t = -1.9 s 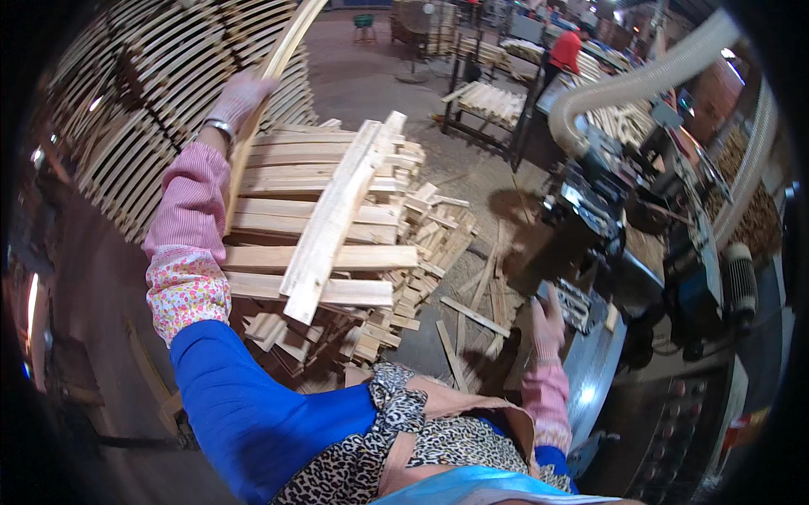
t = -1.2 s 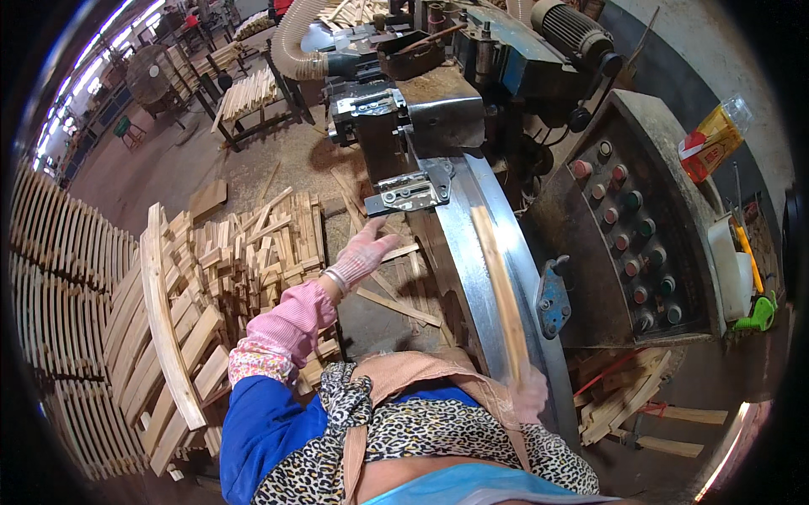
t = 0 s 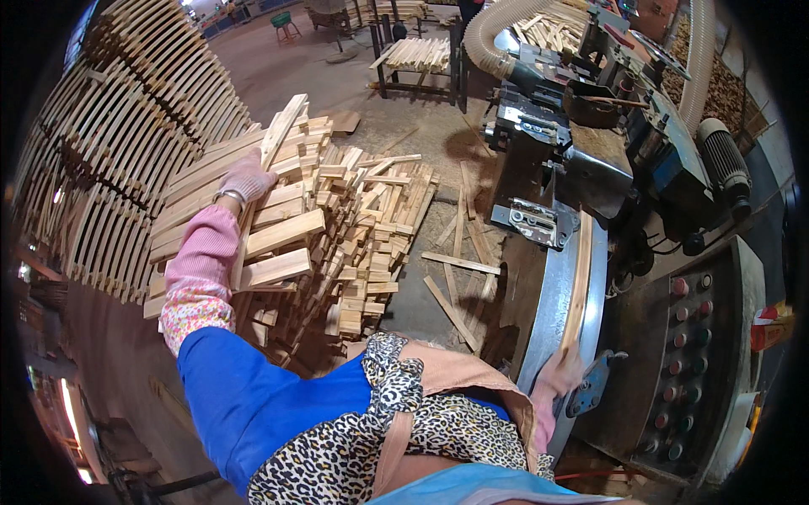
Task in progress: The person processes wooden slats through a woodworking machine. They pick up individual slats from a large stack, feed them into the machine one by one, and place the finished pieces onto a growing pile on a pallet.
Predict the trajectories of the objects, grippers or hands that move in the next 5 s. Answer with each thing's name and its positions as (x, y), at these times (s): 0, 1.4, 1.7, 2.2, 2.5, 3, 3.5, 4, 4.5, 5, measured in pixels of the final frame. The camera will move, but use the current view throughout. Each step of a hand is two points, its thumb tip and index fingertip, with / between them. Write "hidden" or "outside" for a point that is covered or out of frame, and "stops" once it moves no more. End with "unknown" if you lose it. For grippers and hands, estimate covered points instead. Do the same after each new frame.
bunch of curved wooden slats: (262, 174) (599, 214) (609, 314) (595, 229) (563, 345) (579, 265) (577, 249) hidden hidden hidden
curved wooden slat: (247, 276) (247, 276) (247, 276) (247, 276) (247, 276) (247, 276) (218, 295) (553, 233) (577, 252) (572, 256)
curved wooden slat: (255, 242) (255, 242) (255, 242) (255, 242) (255, 242) (255, 242) (255, 242) (255, 242) (232, 269) (350, 204)
left hand: (268, 175)/(256, 159) (477, 298)/(475, 280) (415, 314)/(414, 297) (473, 317)/(482, 288) (436, 318)/(440, 295) (345, 305)/(343, 275) (215, 284)/(215, 262) (240, 268)/(226, 229) (200, 292)/(201, 252) (368, 223)/(380, 210)
right hand: (562, 349)/(573, 344) (568, 294)/(589, 286) (547, 387)/(571, 380) (566, 304)/(581, 296) (527, 424)/(539, 421) (563, 324)/(571, 321) (515, 222)/(517, 202) (545, 297)/(560, 282) (555, 306)/(563, 295) (423, 244)/(418, 218)

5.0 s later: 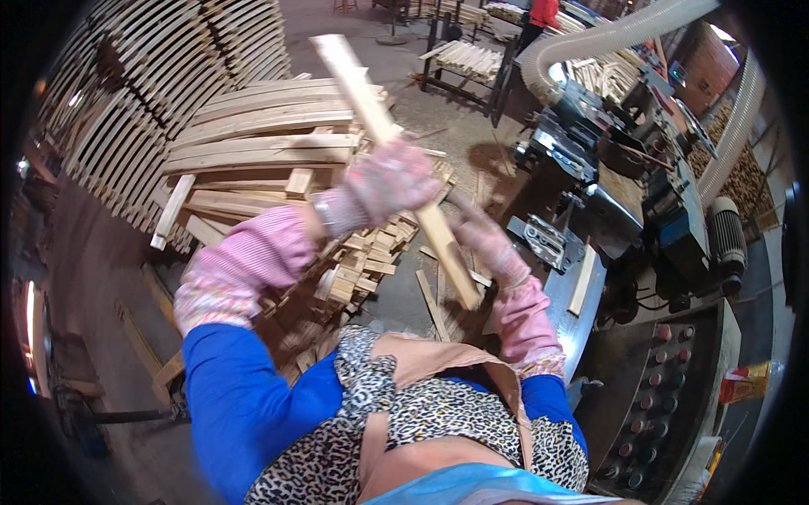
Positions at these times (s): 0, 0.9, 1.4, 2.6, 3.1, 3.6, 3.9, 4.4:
curved wooden slat: (398, 170) (584, 281) hidden hidden hidden hidden hidden hidden
curved wooden slat: (257, 159) (347, 147) (572, 315) hidden hidden hidden hidden hidden
curved wooden slat: hidden (254, 143) (266, 148) (572, 316) (589, 265) hidden hidden hidden
curved wooden slat: hidden hidden hidden (274, 123) (463, 124) (574, 307) (584, 281) hidden
curved wooden slat: hidden hidden hidden hidden (282, 103) (276, 112) (388, 100) (564, 320)
left hand: (413, 192)/(429, 183) (367, 161)/(385, 144) (267, 159)/(280, 127) (264, 139)/(272, 114) (447, 163)/(474, 158) (266, 128)/(276, 101) (397, 127)/(421, 116) (289, 118)/(297, 95)
right hand: (454, 228)/(451, 204) (500, 201)/(497, 185) (539, 380)/(558, 369) (538, 373)/(550, 368) (463, 212)/(463, 196) (543, 366)/(550, 360) (511, 195)/(518, 183) (531, 391)/(546, 382)

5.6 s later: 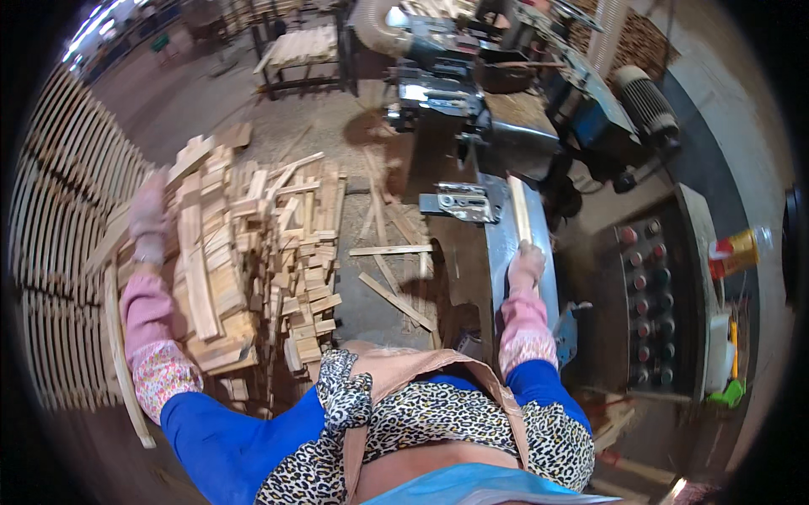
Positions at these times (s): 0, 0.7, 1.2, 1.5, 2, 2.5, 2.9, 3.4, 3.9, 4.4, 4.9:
curved wooden slat: (520, 215) (507, 184) hidden hidden hidden hidden hidden hidden hidden hidden hidden
curved wooden slat: (145, 205) (509, 241) (514, 231) (514, 231) hidden hidden hidden hidden hidden hidden hidden
curved wooden slat: hidden (134, 213) (210, 158) (418, 194) (509, 211) (525, 216) hidden hidden hidden hidden hidden
bunch of curved wooden slats: (196, 259) (196, 259) (196, 259) (196, 259) (183, 246) (403, 183) (530, 306) (532, 206) (543, 236) (528, 208) (521, 236)
curved wooden slat: (120, 353) (120, 353) (120, 353) (120, 353) (120, 353) (120, 353) (120, 353) (120, 353) (111, 332) (112, 329) (111, 303)
left hand: (160, 204)/(161, 174) (167, 188)/(161, 162) (262, 169)/(269, 158) (270, 197)/(259, 154) (186, 220)/(172, 199) (383, 183)/(382, 163) (447, 283)/(445, 274) (331, 192)/(327, 160) (117, 309)/(97, 298) (116, 319)/(105, 314) (106, 295)/(99, 291)
right hand: (517, 251)/(517, 243) (511, 317)/(523, 299) (404, 190)/(405, 167) (450, 265)/(451, 237) (518, 253)/(516, 248) (411, 288)/(419, 241) (506, 379)/(533, 362) (516, 286)/(536, 268) (516, 316)/(539, 304) (518, 289)/(536, 274) (521, 301)/(526, 295)

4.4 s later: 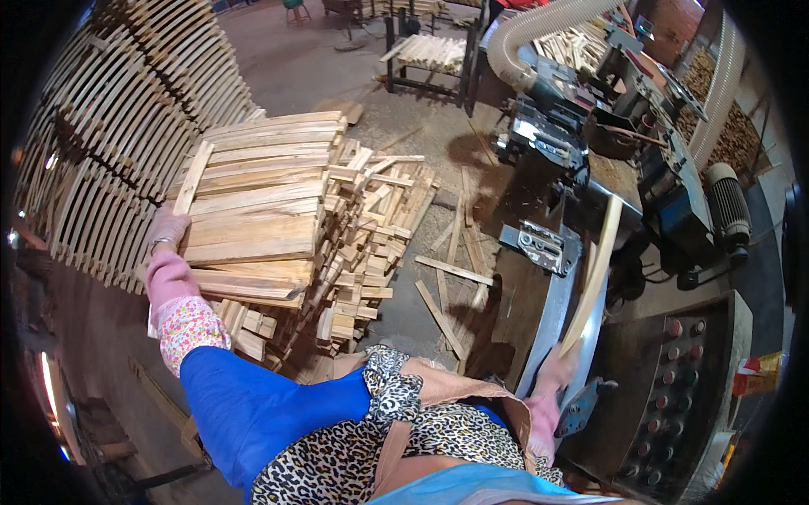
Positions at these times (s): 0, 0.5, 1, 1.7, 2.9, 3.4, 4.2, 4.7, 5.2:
bunch of curved wooden slats: (597, 271) (582, 295) (594, 272) hidden hidden hidden hidden hidden hidden
curved wooden slat: (174, 221) (185, 199) (482, 172) (596, 279) (576, 284) (586, 247) hidden hidden hidden
bunch of curved wooden slats: hidden hidden hidden hidden (303, 100) (537, 262) (571, 309) (583, 290) (587, 270)
bunch of curved wooden slats: hidden hidden hidden hidden hidden hidden (274, 134) (277, 122) (453, 170)
left hand: (181, 217)/(171, 209) (181, 192)/(176, 187) (476, 131)/(457, 125) (481, 195)/(474, 177) (334, 119)/(326, 106) (432, 212)/(463, 187) (309, 125)/(300, 105) (300, 129)/(288, 115) (480, 257)/(484, 250)
right hand: (559, 347)/(581, 339) (558, 359)/(564, 355) (456, 282)/(486, 243) (557, 360)/(574, 353) (545, 311)/(565, 314) (501, 354)/(533, 338) (543, 382)/(562, 375) (563, 355)/(574, 350) (469, 297)/(494, 259)

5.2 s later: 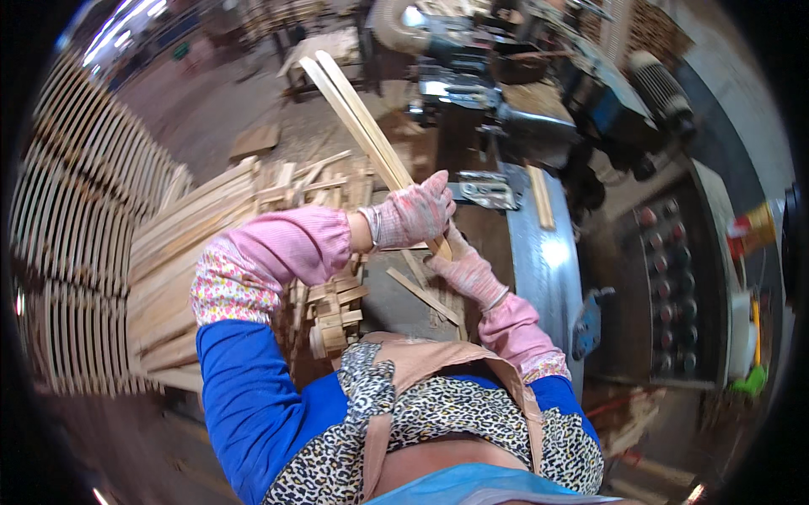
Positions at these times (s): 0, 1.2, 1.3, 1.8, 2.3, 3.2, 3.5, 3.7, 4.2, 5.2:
bunch of curved wooden slats: (375, 151) (553, 306) (557, 315) (548, 217) hidden hidden hidden hidden hidden hidden
bunch of curved wooden slats: hidden (204, 187) (204, 194) (262, 147) (532, 269) (554, 301) (549, 236) (544, 213) (542, 190) hidden
curved wooden slat: hidden hidden hidden hidden hidden (201, 204) (196, 199) (218, 178) (483, 218) (546, 188)
bunch of curved wooden slats: hidden hidden hidden hidden hidden hidden hidden hidden (185, 226) (414, 136)
left hand: (431, 224)/(433, 216) (236, 171)/(222, 161) (230, 184)/(220, 178) (300, 156)/(284, 139) (462, 263)/(485, 232) (232, 195)/(224, 184) (223, 188)/(214, 183) (262, 167)/(252, 162) (320, 182)/(320, 143) (439, 245)/(453, 230)
right hand: (437, 265)/(447, 220) (548, 381)/(562, 373) (550, 387)/(564, 381) (511, 247)/(533, 236) (521, 359)/(541, 337) (543, 373)/(561, 359) (549, 306)/(564, 293) (541, 263)/(553, 251) (502, 283)/(504, 267) (448, 270)/(461, 237)

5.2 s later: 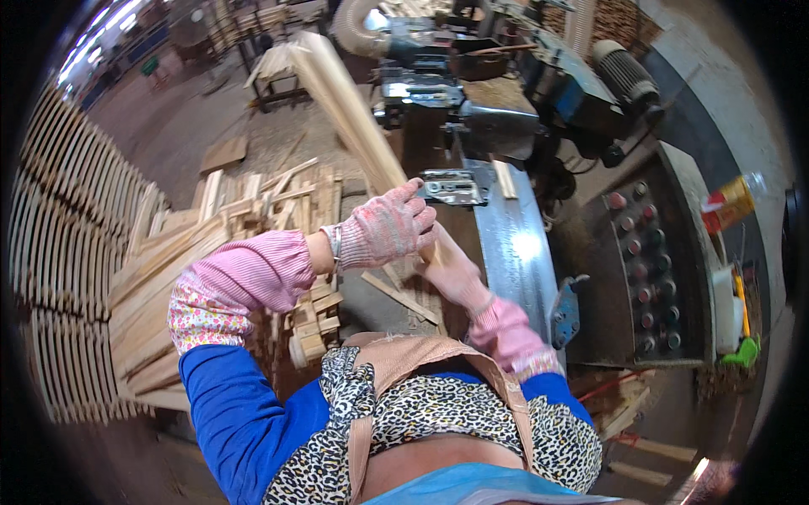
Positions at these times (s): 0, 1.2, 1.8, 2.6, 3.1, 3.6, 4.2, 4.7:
bunch of curved wooden slats: (367, 139) (514, 244) (500, 211) hidden hidden hidden hidden hidden
bunch of curved wooden slats: hidden (193, 361) (170, 366) (524, 251) (514, 227) (515, 222) (501, 202) hidden
bunch of curved wooden slats: hidden (180, 321) (180, 321) (180, 321) (180, 321) (176, 315) (198, 250) (427, 189)
left hand: (402, 245)/(415, 229) (150, 375)/(148, 388) (160, 350)/(154, 354) (361, 281)/(346, 260) (156, 313)/(132, 335) (156, 325)/(160, 332) (194, 233)/(167, 242) (379, 226)/(354, 201)
right hand: (414, 270)/(425, 236) (528, 315)/(540, 299) (446, 231)/(444, 210) (522, 332)/(540, 317) (518, 308)/(531, 293) (521, 288)/(527, 280) (336, 292)/(319, 238) (464, 300)/(478, 273)

